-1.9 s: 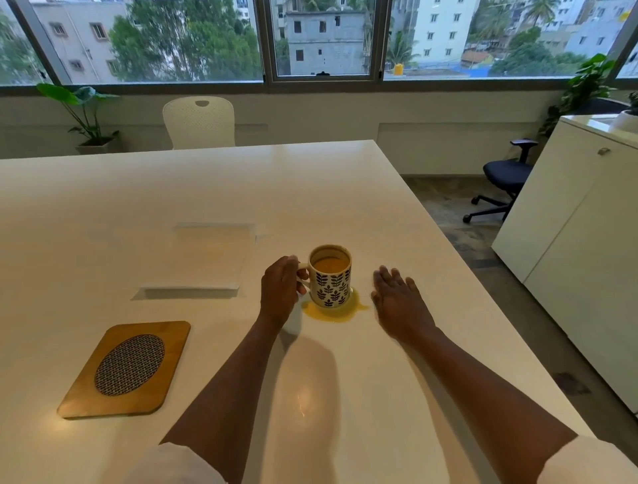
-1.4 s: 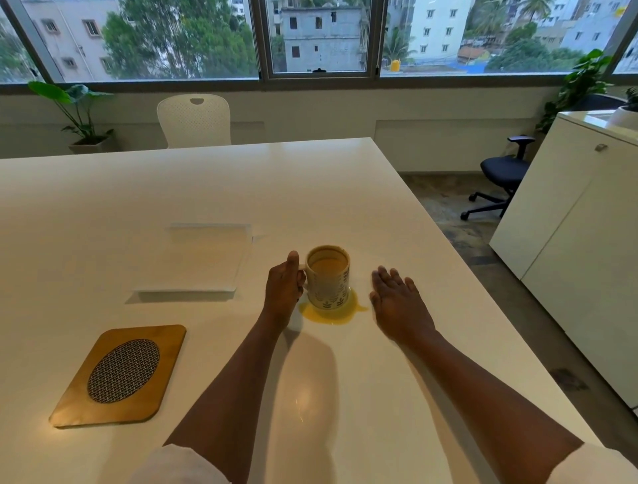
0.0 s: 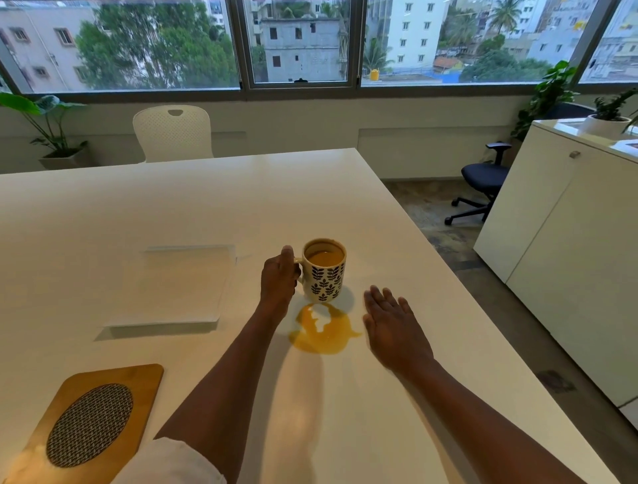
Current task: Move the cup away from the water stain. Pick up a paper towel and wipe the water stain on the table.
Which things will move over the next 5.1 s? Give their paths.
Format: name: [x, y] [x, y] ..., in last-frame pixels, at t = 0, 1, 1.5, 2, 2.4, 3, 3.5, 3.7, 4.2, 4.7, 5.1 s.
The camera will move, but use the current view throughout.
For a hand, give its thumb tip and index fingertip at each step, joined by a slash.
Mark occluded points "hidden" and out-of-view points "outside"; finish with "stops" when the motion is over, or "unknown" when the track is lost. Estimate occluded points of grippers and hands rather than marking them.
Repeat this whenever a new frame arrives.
leaf-patterned mug: [324, 270] [338, 243] stops
left hand: [287, 247]/[295, 274] [308, 223]/[314, 246] [306, 225]/[315, 247] [295, 226]/[306, 241] [272, 241]/[292, 254] [266, 278]/[280, 289] [246, 300]/[256, 309] [226, 308]/[231, 312] [170, 298]/[163, 291] [172, 300]/[166, 276] [176, 310]/[173, 281]
right hand: [369, 313]/[369, 289] [367, 312]/[367, 290] [367, 312]/[368, 289] [368, 312]/[368, 290] [368, 312]/[369, 289] [370, 313]/[370, 291] [352, 309]/[357, 294] [327, 304]/[329, 282] [244, 289]/[246, 265] [222, 260]/[225, 240] [220, 261]/[226, 240]

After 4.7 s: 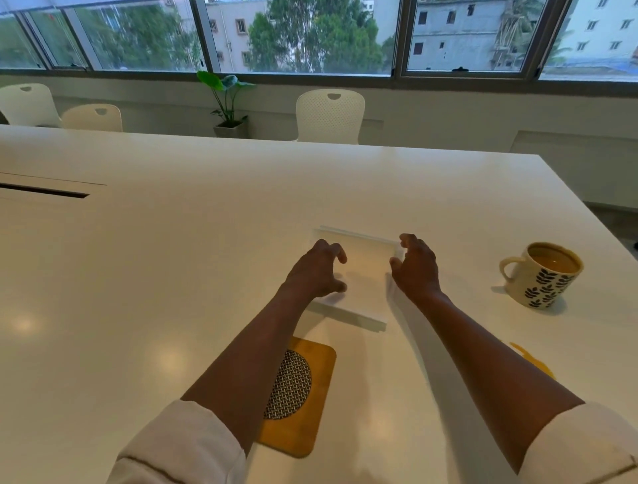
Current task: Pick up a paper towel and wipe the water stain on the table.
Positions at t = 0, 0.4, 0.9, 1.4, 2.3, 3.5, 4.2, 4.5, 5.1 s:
white paper towel: [354, 276] [354, 276] [350, 274] [354, 273] [468, 300] [601, 388] [592, 359] [621, 369] outside
left hand: [346, 287]/[343, 261] [344, 297]/[345, 267] [345, 297]/[344, 269] [345, 281]/[337, 266] [411, 275]/[387, 249] [525, 304]/[513, 301] [547, 319]/[530, 305] [572, 329]/[549, 311] [448, 342]/[443, 323]
right hand: [395, 259]/[401, 239] [388, 258]/[398, 238] [393, 252]/[386, 247] [409, 243]/[398, 239] [537, 228]/[529, 220] [592, 313]/[580, 315] outside/[567, 302] [592, 330]/[563, 308] outside/[623, 287]

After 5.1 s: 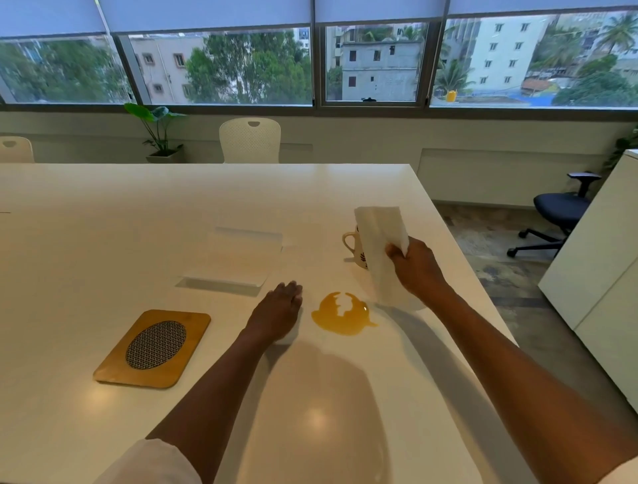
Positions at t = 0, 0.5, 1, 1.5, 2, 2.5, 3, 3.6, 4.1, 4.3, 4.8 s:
white paper towel: [385, 254] [374, 295] [333, 293] [317, 311] [322, 335] [352, 296] [345, 328] [336, 332] [309, 331] [322, 322] [376, 347]
left hand: [296, 297]/[299, 286] [291, 304]/[296, 284] [287, 292]/[287, 283] [279, 289]/[283, 282] [279, 288]/[284, 282] [280, 290]/[284, 282] [281, 290]/[285, 283] [283, 293]/[287, 282] stops
right hand: [388, 246]/[387, 237] [390, 299]/[378, 276] [334, 297]/[341, 279] [318, 318]/[323, 304] [329, 341]/[333, 357] [364, 279]/[353, 276] [361, 319]/[343, 298] [326, 349]/[340, 314] [295, 345]/[292, 319] [316, 327]/[315, 304] [374, 354]/[376, 325]

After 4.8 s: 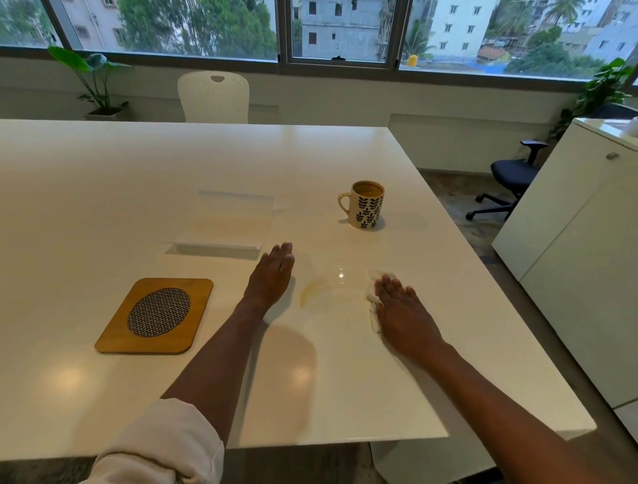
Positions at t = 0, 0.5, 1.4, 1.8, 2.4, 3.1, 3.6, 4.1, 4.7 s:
white paper towel: [381, 299] [316, 312] [401, 271] [361, 255] [332, 298] [341, 271] [333, 329] hidden hidden
right hand: [380, 305]/[379, 279] [311, 334]/[302, 303] [402, 272]/[408, 253] [358, 263]/[364, 244] [342, 300]/[326, 297] [354, 269]/[345, 266] [336, 339]/[321, 318] [318, 326]/[323, 291] [369, 253]/[386, 238]

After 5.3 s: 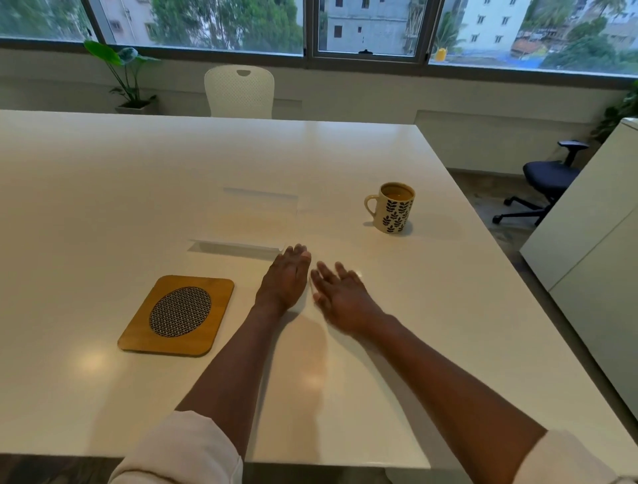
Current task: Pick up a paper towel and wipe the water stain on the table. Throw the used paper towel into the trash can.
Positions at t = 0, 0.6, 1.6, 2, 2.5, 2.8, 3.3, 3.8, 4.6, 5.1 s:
white paper towel: hidden hidden [376, 249] [328, 326] [403, 309] [388, 266] [382, 337] [429, 294] [584, 321] outside
left hand: [303, 257]/[302, 249] [309, 266]/[306, 250] [306, 269]/[306, 249] [305, 266]/[304, 249] [308, 269]/[304, 251] [308, 268]/[305, 249] [308, 270]/[305, 251] [404, 284]/[414, 268] [563, 320]/[563, 309] outside
right hand: [317, 294]/[314, 268] [375, 359]/[359, 330] [380, 246]/[375, 247] [331, 316]/[321, 322] [411, 304]/[398, 301] [393, 264]/[385, 263] [388, 330]/[374, 324] [426, 287]/[421, 279] [560, 310]/[557, 306] outside

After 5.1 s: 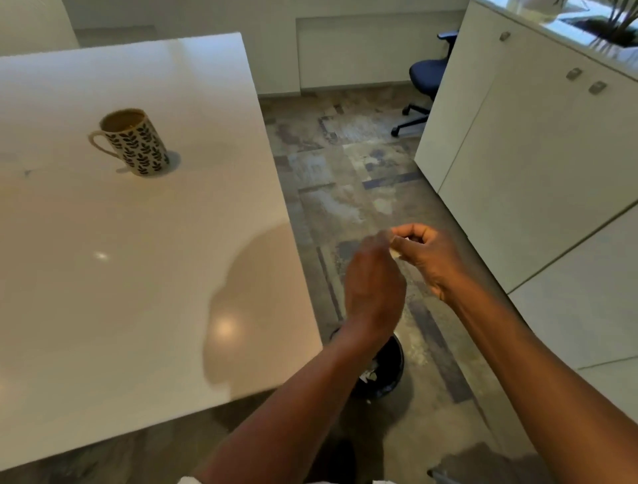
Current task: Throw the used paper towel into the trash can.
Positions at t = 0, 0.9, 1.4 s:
white paper towel: [395, 250] [401, 322] [381, 341]
left hand: [379, 252]/[397, 234] [387, 335]/[389, 316] [373, 336]/[362, 309]
right hand: [385, 239]/[387, 237] [398, 321]/[397, 318] [400, 327]/[399, 323]

